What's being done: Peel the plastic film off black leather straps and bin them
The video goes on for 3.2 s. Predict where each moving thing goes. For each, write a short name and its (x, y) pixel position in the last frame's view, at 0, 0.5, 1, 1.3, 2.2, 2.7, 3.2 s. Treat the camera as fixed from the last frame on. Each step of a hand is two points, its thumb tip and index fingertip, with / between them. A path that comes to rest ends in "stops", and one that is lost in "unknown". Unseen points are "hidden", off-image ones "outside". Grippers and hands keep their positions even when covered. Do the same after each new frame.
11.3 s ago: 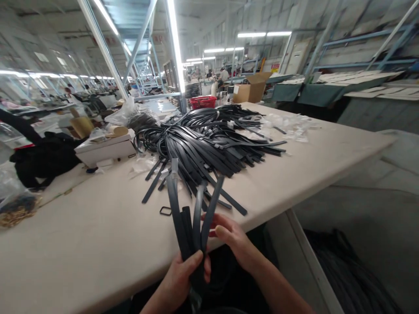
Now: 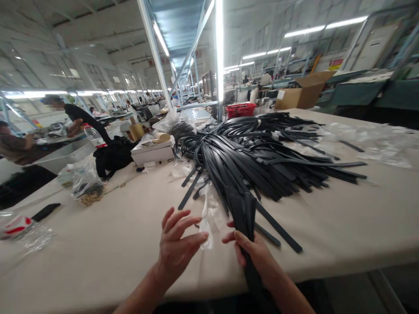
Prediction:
bunch of black leather straps: (246, 231) (231, 243) (234, 249) (252, 291) (245, 296) outside hidden
clear plastic film strip: (208, 222) (214, 257) (210, 264) (198, 235) (208, 238) (198, 248) (215, 230)
black leather strap: hidden hidden hidden hidden (232, 298) (232, 311) (207, 274)
left hand: (200, 235)/(207, 238) (196, 291)/(202, 268) (218, 288)/(221, 304) (204, 252)/(203, 258) (218, 261)/(222, 264) (221, 276)/(228, 281) (222, 301)/(237, 311)
right hand: (232, 230)/(227, 227) (212, 261)/(215, 243) (226, 263)/(219, 259) (241, 297)/outside outside outside unknown

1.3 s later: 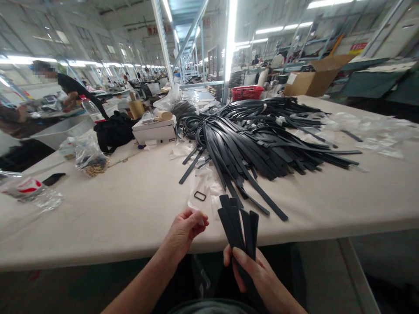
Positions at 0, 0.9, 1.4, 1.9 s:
bunch of black leather straps: (242, 242) (236, 248) (249, 264) hidden
clear plastic film strip: (198, 201) (208, 203) (198, 211) (215, 197)
black leather strap: hidden (225, 248) (224, 255) (205, 229)
left hand: (204, 212)/(203, 218) (215, 219)/(218, 224) (217, 231)/(223, 237) (217, 246)/(229, 255)
right hand: (233, 245)/(226, 263) (226, 261)/(227, 264) (238, 277)/(240, 295) unknown

